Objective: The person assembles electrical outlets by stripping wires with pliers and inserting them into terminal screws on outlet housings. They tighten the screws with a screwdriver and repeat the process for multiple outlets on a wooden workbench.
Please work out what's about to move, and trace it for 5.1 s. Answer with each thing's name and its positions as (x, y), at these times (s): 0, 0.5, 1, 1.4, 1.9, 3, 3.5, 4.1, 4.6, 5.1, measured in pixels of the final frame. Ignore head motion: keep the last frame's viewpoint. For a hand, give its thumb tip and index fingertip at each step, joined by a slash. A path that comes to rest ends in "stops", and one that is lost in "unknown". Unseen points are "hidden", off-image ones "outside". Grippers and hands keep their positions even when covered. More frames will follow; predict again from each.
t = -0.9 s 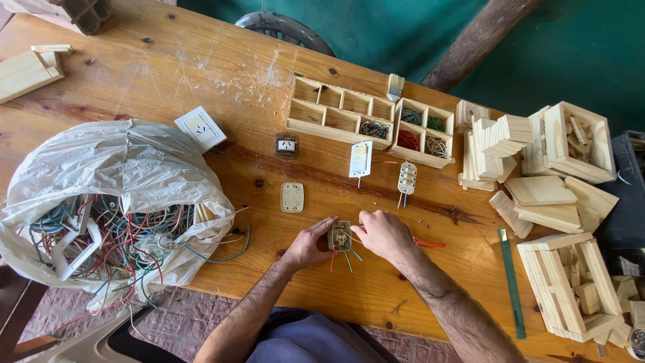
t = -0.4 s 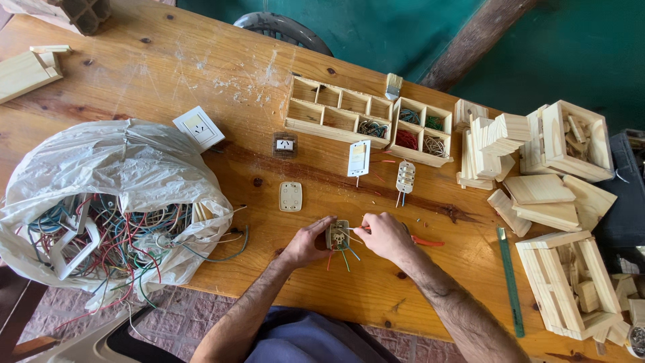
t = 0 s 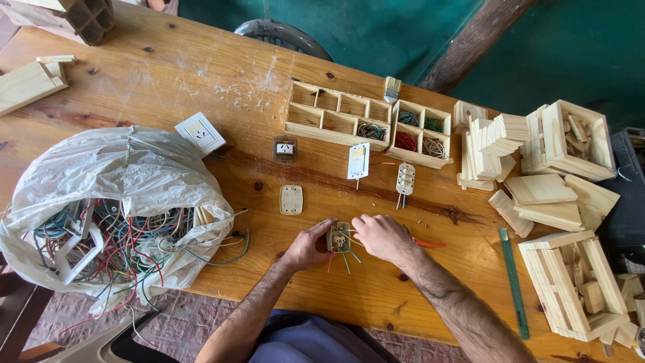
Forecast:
small red-handled screwdriver: (355, 231) (354, 230) (355, 229) (355, 230) (352, 230) (369, 241) stops
left hand: (333, 257)/(338, 218) (333, 255)/(338, 217) (332, 253)/(338, 216) (330, 252)/(338, 217) (331, 254)/(338, 217) (326, 254)/(340, 223) (326, 254)/(340, 220) (309, 246)/(320, 221) (292, 247)/(296, 249) (265, 260)/(262, 267)
right hand: (359, 238)/(361, 230) (362, 237)/(358, 225) (355, 239)/(359, 228) (354, 234)/(359, 229) (360, 235)/(358, 228) (365, 245)/(370, 238) (367, 249)/(375, 240) (367, 241)/(370, 235) (348, 237)/(347, 236) (297, 248)/(296, 248)

